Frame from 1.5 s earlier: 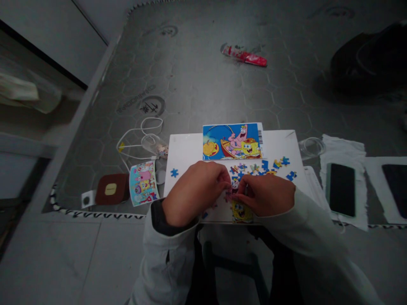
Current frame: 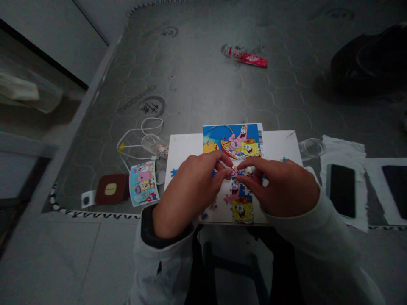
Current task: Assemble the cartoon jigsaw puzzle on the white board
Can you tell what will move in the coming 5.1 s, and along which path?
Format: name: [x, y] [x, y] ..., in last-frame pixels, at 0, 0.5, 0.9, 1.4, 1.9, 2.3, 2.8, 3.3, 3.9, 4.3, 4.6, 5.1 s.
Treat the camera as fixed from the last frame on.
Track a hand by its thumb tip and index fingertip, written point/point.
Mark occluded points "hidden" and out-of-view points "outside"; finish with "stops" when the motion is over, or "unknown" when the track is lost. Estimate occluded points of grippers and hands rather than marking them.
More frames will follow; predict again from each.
left hand: [226, 170]/[231, 167] [231, 170]/[234, 166] [232, 173]/[235, 166] [231, 171]/[235, 167] [231, 173]/[234, 171] [230, 174]/[234, 171] [228, 175]/[232, 171] [229, 175]/[231, 171] stops
right hand: [240, 173]/[240, 166] [239, 173]/[239, 167] [239, 173]/[241, 169] [237, 172]/[241, 170] [237, 170]/[240, 167] [236, 170]/[239, 170] [237, 171]/[238, 172] [237, 174]/[240, 169] [236, 176]/[235, 170] [234, 179]/[238, 172] stops

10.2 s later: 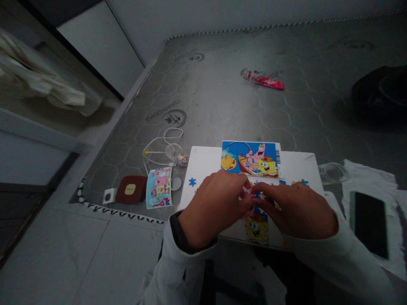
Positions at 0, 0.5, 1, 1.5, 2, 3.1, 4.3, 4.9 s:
small pink jigsaw pieces: [249, 191] [252, 188] [253, 189] [256, 186] stops
left hand: [254, 197]/[249, 193] [248, 190]/[245, 187] [254, 193]/[246, 188] [259, 192]/[252, 184] [254, 195]/[253, 182] [258, 193]/[253, 187] [258, 192]/[247, 189] [257, 193]/[246, 189]
right hand: [255, 197]/[254, 192] [256, 192]/[257, 187] [256, 190]/[255, 187] [260, 186]/[259, 183] [261, 186]/[257, 181] [262, 190]/[263, 183] [264, 185]/[257, 179] [262, 188]/[256, 181]

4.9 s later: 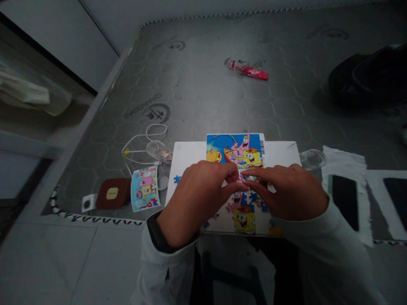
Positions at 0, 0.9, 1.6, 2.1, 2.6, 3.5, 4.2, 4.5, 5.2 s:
small pink jigsaw pieces: [241, 178] [242, 178] [242, 180] [241, 181] [241, 181] [238, 194] [239, 192] [238, 187] [241, 184]
left hand: [242, 185]/[232, 182] [243, 186]/[233, 183] [237, 189]/[233, 183] [237, 188]/[234, 183] [236, 189]/[232, 185] [234, 194]/[229, 183] [229, 188]/[228, 189] [230, 184]/[231, 182] [236, 191]/[236, 180]
right hand: [247, 180]/[241, 173] [249, 176]/[244, 173] [247, 178]/[245, 171] [247, 179]/[244, 171] [245, 181]/[244, 176] [243, 193]/[247, 192] [243, 194]/[243, 191] [242, 185]/[244, 192] [243, 180]/[244, 181]

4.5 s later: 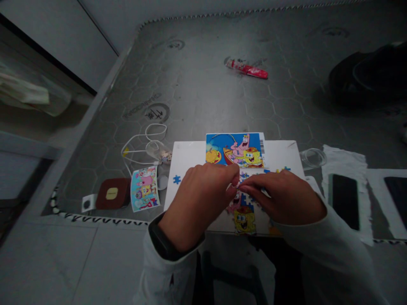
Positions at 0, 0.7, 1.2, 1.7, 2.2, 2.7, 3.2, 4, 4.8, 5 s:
small pink jigsaw pieces: [238, 186] [240, 183] [242, 179] [241, 178] [244, 176] stops
left hand: [230, 184]/[231, 182] [235, 190]/[235, 180] [238, 183]/[240, 175] [235, 183]/[239, 166] [234, 174]/[240, 161] [235, 178]/[238, 168] [233, 170]/[239, 158] [235, 170]/[240, 170] [236, 173]/[240, 174] [237, 175]/[241, 175]
right hand: [241, 185]/[244, 191] [243, 180]/[243, 181] [245, 180]/[246, 181] [246, 179]/[246, 178] [244, 181]/[244, 179] [248, 174]/[247, 175] [246, 177]/[246, 179] [245, 176]/[244, 176] [246, 177]/[243, 177] [248, 176]/[244, 173]

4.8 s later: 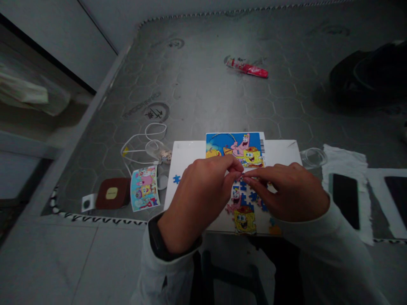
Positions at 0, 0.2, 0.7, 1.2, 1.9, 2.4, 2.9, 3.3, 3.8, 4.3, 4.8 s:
left hand: [236, 172]/[240, 173] [237, 175]/[241, 175] [238, 174]/[241, 163] [236, 173]/[239, 169] [240, 171]/[241, 161] [237, 171]/[237, 166] [235, 175]/[235, 170] stops
right hand: [246, 177]/[243, 177] [248, 176]/[244, 173] [246, 176]/[248, 176] [248, 175]/[248, 173] [251, 174]/[250, 173] [250, 173]/[247, 165] [243, 179]/[244, 170] [243, 178]/[246, 171] [244, 176]/[248, 175] stops

